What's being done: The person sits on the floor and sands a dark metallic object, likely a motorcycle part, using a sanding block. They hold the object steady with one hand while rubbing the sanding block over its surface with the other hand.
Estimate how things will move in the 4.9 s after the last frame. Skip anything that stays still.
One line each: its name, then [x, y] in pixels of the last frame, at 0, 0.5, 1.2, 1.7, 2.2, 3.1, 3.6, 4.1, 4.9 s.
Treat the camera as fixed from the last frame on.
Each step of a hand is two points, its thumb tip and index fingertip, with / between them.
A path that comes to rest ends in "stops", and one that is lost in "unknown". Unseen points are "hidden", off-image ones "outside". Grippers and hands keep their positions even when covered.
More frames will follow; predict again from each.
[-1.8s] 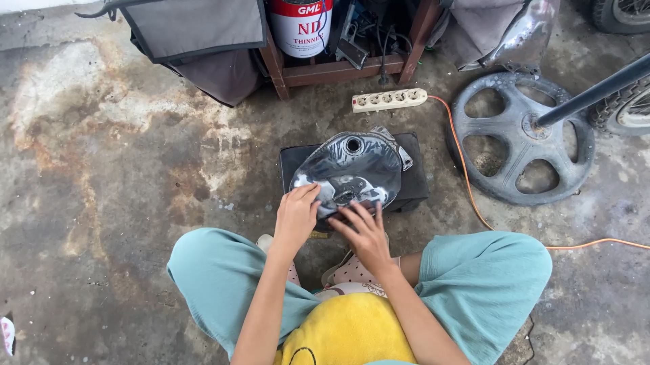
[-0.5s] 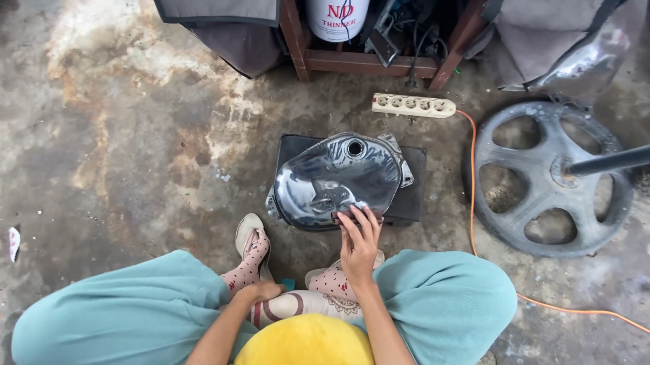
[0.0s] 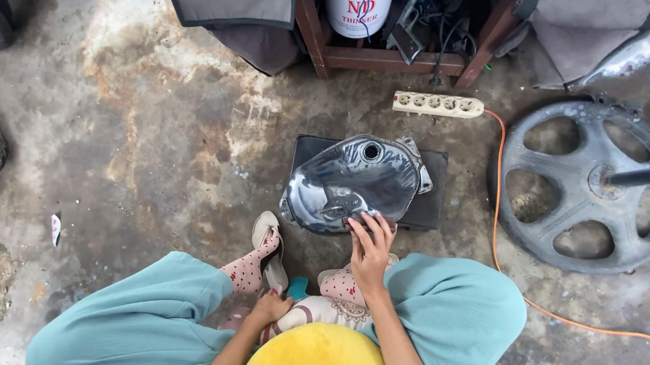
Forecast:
dark brown sanding block: [367, 222] [370, 217] [360, 226] [357, 227] [355, 226] [311, 235] [320, 230] [313, 232] [331, 225]
dark metal motorcycle fuel tank: [352, 186] [352, 186] [352, 186] [352, 186] [328, 194] [331, 187] stops
left hand: [291, 297]/[279, 292] [290, 307]/[276, 299] [294, 308]/[278, 300] [300, 293]/[296, 284] [281, 219]/[290, 213] [290, 222]/[301, 213] [302, 224]/[312, 213] [301, 220]/[308, 213] [292, 220]/[301, 219]
right hand: [352, 232]/[351, 220] [356, 229]/[353, 217] [345, 232]/[338, 223] [342, 236]/[333, 226] [346, 235]/[351, 217] [299, 249]/[279, 244] [305, 246]/[288, 241] [299, 249]/[282, 244] [325, 237]/[313, 224]

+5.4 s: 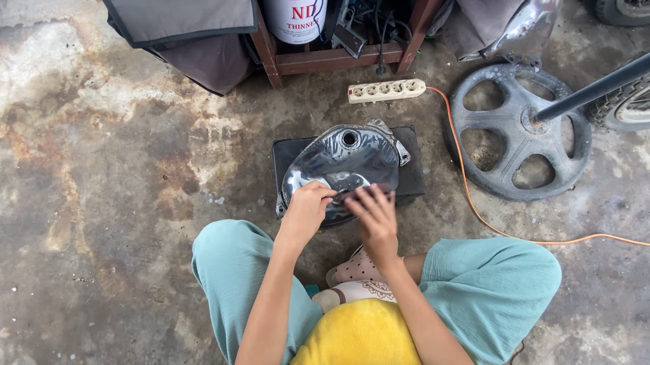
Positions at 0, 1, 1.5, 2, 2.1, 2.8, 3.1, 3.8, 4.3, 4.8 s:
dark brown sanding block: [364, 196] [378, 186] [376, 189] [379, 189] [372, 197] [388, 191] [367, 202] [385, 188] [371, 195] [356, 201]
right hand: [360, 209]/[346, 200] [357, 199]/[360, 187] [356, 198]/[360, 190] [359, 204]/[363, 193] [354, 210]/[357, 199] [364, 203]/[371, 197] [355, 212]/[357, 210] [368, 197]/[375, 193] [353, 210]/[358, 206] [341, 214]/[345, 214]

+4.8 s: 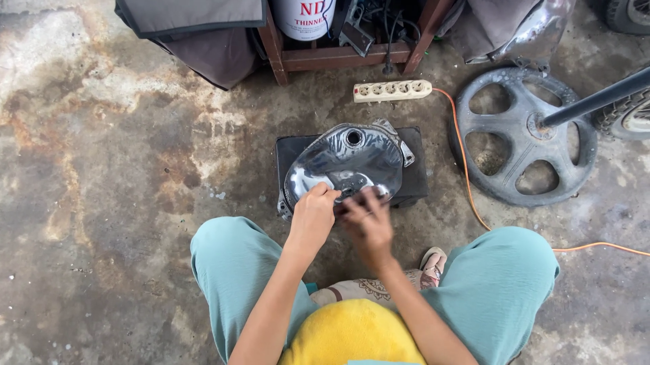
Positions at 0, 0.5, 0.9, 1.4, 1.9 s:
right hand: [342, 214]/[347, 213] [331, 228]/[337, 225] [338, 224]/[342, 223] [331, 230]/[338, 230] [340, 224]/[346, 221]

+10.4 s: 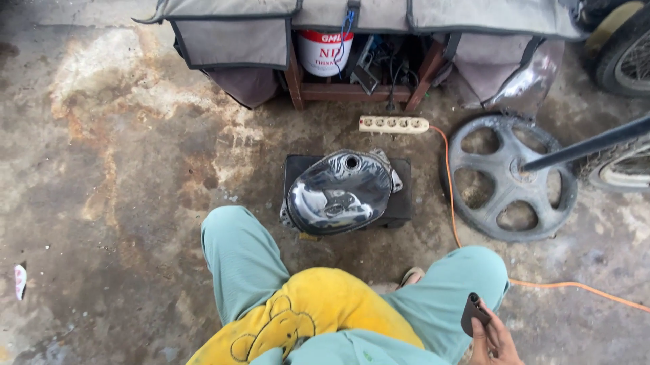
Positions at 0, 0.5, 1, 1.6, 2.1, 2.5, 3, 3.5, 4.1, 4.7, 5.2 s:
dark brown sanding block: [473, 314] [416, 239] [353, 217] [364, 203] [372, 204] [373, 203] [372, 199] [362, 201] [354, 212] [375, 201] [362, 203]
dark metal motorcycle fuel tank: [339, 193] [339, 193] [330, 202] [332, 190] [331, 188] [336, 187] [339, 189] [339, 188] [342, 189] [337, 190] [336, 189]
right hand: [474, 324]/[483, 308] [415, 247]/[416, 235] [352, 225]/[338, 218] [356, 217]/[342, 201] [364, 215]/[350, 202] [365, 214]/[352, 201] [363, 210]/[352, 202] [356, 215]/[344, 208] [350, 227]/[340, 222] [367, 212]/[360, 203] [355, 219]/[345, 210]

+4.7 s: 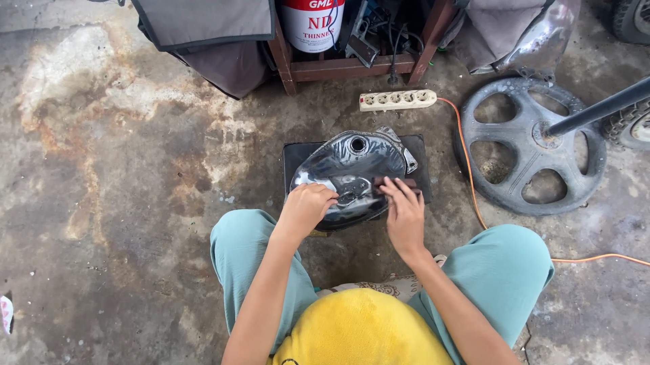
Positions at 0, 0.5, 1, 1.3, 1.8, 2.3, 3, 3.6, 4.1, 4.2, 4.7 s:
dark brown sanding block: [395, 187] [380, 191] [363, 204] [386, 186] [368, 200] [375, 194] [362, 204] [390, 186] [390, 186] [376, 192] [363, 202]
right hand: [387, 200]/[377, 191] [374, 210]/[362, 201] [364, 219]/[353, 213] [380, 204]/[370, 197] [368, 214]/[358, 208] [374, 209]/[364, 203] [365, 216]/[355, 211] [384, 198]/[377, 192] [383, 199]/[375, 192] [373, 209]/[363, 203] [363, 217]/[354, 211]

